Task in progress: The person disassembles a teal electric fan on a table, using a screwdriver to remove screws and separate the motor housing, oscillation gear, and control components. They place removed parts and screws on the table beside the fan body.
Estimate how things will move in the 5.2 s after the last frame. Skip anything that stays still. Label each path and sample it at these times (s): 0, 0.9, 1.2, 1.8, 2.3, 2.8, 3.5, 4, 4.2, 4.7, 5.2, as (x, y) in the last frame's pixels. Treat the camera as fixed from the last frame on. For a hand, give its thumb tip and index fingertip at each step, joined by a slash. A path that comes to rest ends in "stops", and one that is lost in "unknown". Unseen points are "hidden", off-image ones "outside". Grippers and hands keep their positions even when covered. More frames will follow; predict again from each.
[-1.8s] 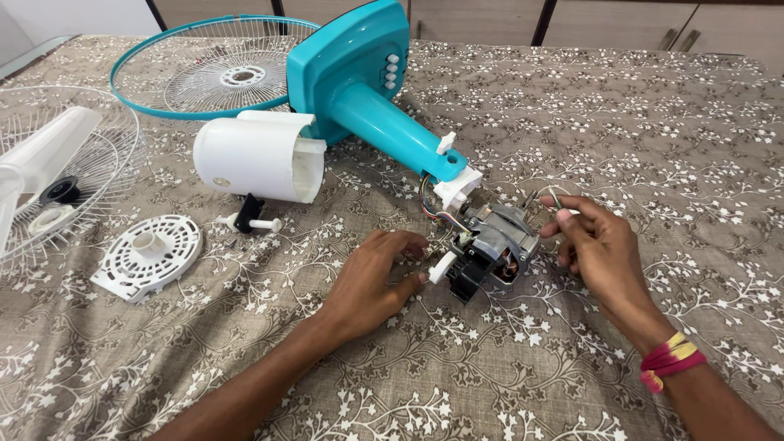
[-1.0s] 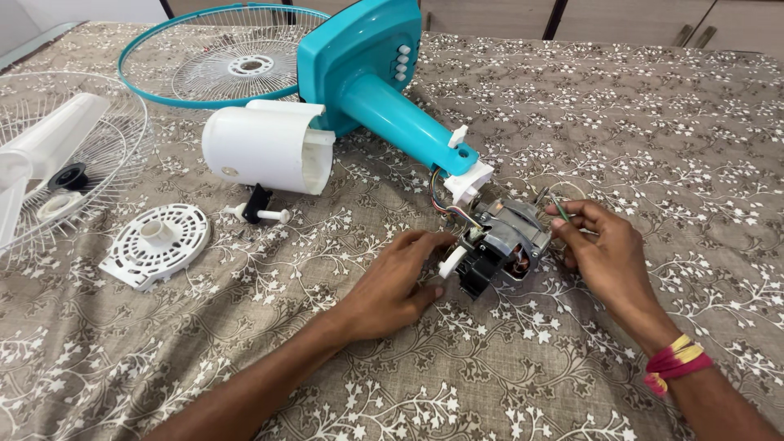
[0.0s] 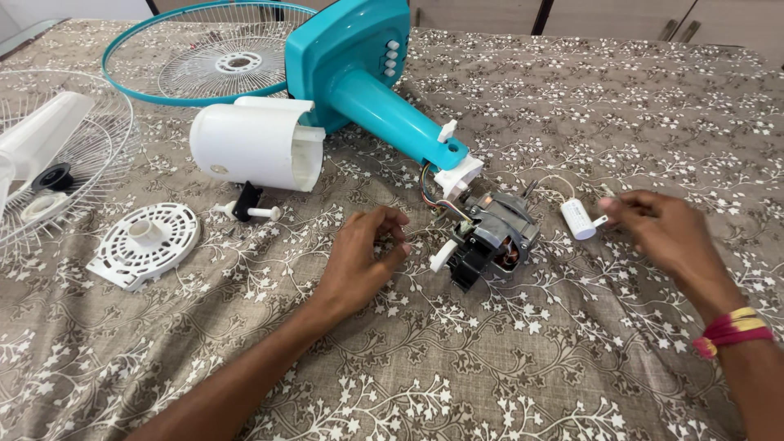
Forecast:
green-handled screwdriver: (611, 196) (651, 178) (623, 192) (635, 194) (605, 205) (594, 210) (592, 212) (590, 212) (587, 214) (583, 214) (580, 219)
white capacitor with wires: (578, 218) (594, 168) (577, 176) (592, 203) (597, 208) (592, 204) stops
white motor housing cover: (257, 145) (257, 145) (257, 145) (221, 131) (227, 136) (159, 92) (142, 92) (236, 130) (242, 128) (141, 73) (164, 118)
left hand: (403, 249)/(402, 225) (406, 234)/(411, 224) (411, 250)/(413, 235) (263, 173)/(254, 172) (256, 168)/(177, 133) (113, 101)/(101, 78) (101, 90)/(70, 75) (177, 102)/(164, 135) (202, 89)/(210, 120) (136, 62)/(33, 11) (180, 108)/(72, 56)
right hand: (600, 206)/(611, 209) (601, 184)/(616, 167) (581, 194)/(604, 176) (605, 196)/(630, 195) (579, 205)/(596, 199) (573, 215)/(583, 205) (573, 213)/(583, 206) (571, 215)/(580, 208) (567, 217)/(575, 212) (567, 216)/(576, 212) (560, 225)/(570, 222)

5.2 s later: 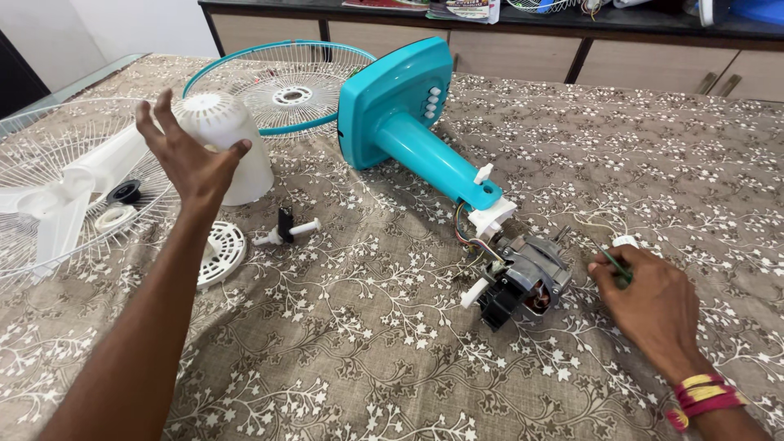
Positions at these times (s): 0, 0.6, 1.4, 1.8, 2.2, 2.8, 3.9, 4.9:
green-handled screwdriver: (615, 266) (632, 254) (630, 251) (623, 254) (621, 242) (576, 208) (504, 145) (495, 150)
left hand: (247, 141)/(167, 96) (436, 181)/(418, 165) (466, 200)/(475, 231) (469, 206)/(477, 236) (491, 226)/(485, 244) (483, 213)/(458, 220) (468, 189)/(468, 206) (467, 190)/(468, 208)
right hand: (595, 270)/(605, 268) (621, 259)/(630, 245) (639, 238)/(632, 241) (633, 240)/(624, 244) (638, 227)/(625, 233) (591, 193)/(581, 187) (483, 157)/(485, 118) (486, 153)/(476, 130)

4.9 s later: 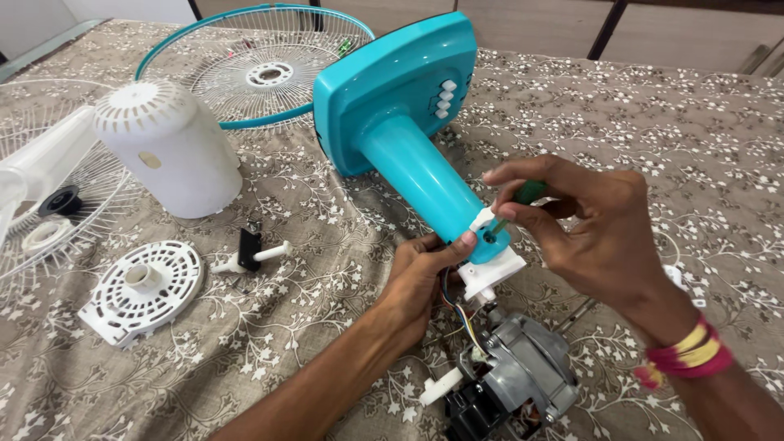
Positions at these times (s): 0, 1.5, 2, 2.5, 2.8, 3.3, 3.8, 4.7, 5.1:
right hand: (503, 205)/(491, 174) (494, 203)/(494, 146) (498, 207)/(495, 172) (498, 203)/(496, 169) (511, 196)/(502, 175) (512, 202)/(505, 174) (504, 208)/(492, 173) (507, 205)/(500, 163) (517, 197)/(500, 172)

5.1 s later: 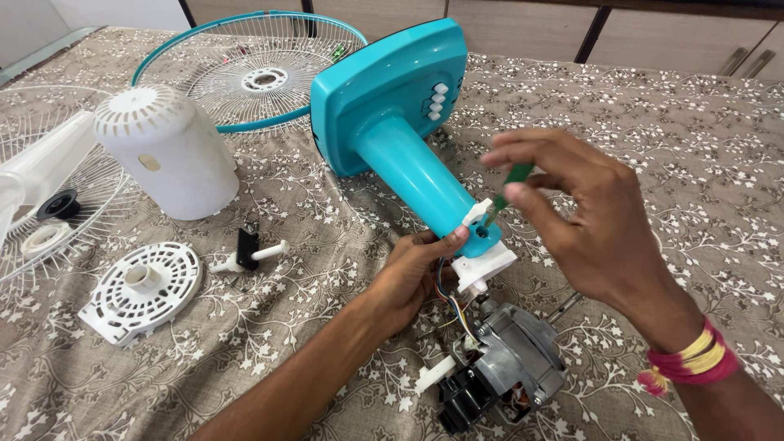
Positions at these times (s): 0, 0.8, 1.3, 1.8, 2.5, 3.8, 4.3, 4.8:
green-handled screwdriver: (508, 190) (515, 193) (508, 193) (511, 190) (511, 192) (539, 220) (577, 203) (564, 231)
small metal screw: hidden hidden hidden hidden hidden (481, 234) (496, 210) (453, 223)
left hand: (467, 232)/(468, 240) (463, 233)/(467, 241) (463, 233)/(465, 243) (462, 232)/(465, 242) (463, 233)/(466, 249) (462, 237)/(468, 250) (472, 238)/(452, 248) (454, 183)/(461, 228)
right hand: (506, 189)/(490, 164) (524, 175)/(501, 152) (517, 186)/(493, 158) (515, 182)/(494, 162) (509, 190)/(501, 162) (479, 250)/(500, 223) (506, 215)/(518, 212) (464, 241)/(471, 220)

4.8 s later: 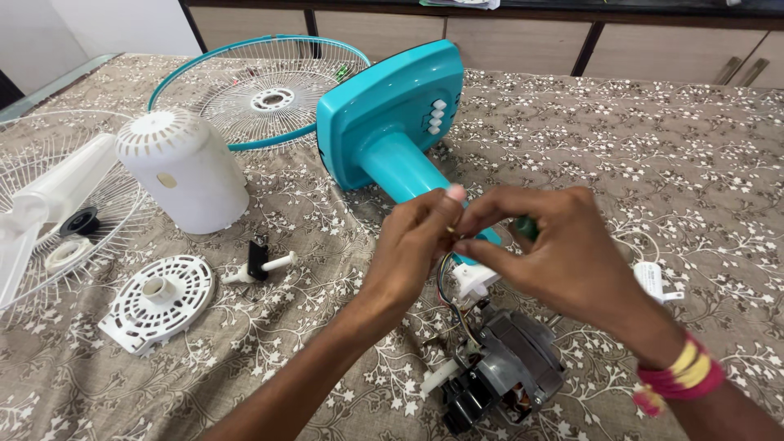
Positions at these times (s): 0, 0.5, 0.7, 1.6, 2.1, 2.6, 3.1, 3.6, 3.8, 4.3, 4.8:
green-handled screwdriver: (526, 227) (522, 226) (531, 227) (579, 290) (580, 298) (633, 327) stops
black gear cover with white oscillation knob: (258, 262) (258, 262) (258, 262) (247, 270) (241, 274) (231, 288) stops
left hand: (450, 193)/(459, 236) (458, 215)/(468, 245) (436, 191)/(423, 241) (324, 257)/(326, 260) (314, 287)/(309, 279) (352, 274)/(350, 292) (464, 342)/(459, 364) (432, 325)/(444, 327) (425, 322)/(431, 320) (419, 334)/(425, 299) (425, 337)/(441, 303)
right hand: (462, 248)/(468, 227) (462, 247)/(475, 233) (468, 240)/(476, 232) (584, 294)/(572, 277) (571, 301)/(567, 281) (613, 274)/(604, 260) (458, 397)/(472, 358) (435, 341)/(437, 321) (440, 329)/(446, 314) (449, 329)/(441, 317) (448, 325)/(450, 310)

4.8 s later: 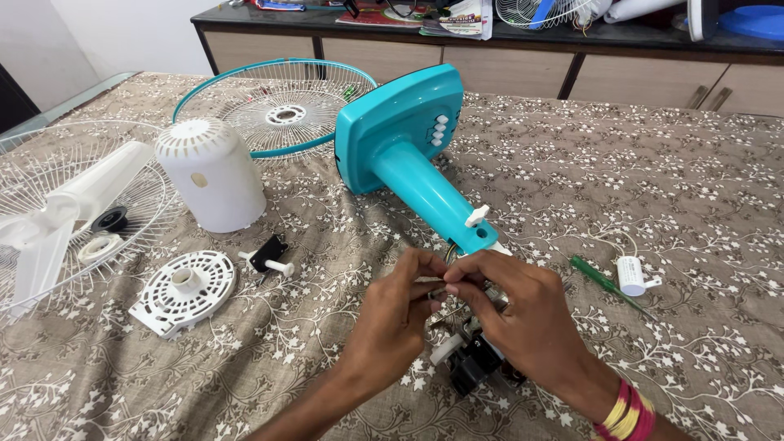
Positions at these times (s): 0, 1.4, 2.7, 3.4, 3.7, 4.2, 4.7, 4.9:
left hand: (431, 304)/(445, 272) (452, 304)/(436, 262) (426, 275)/(426, 246) (440, 284)/(431, 257) (418, 275)/(424, 246) (432, 279)/(434, 272) (279, 261)/(281, 260) (274, 266)/(270, 267)

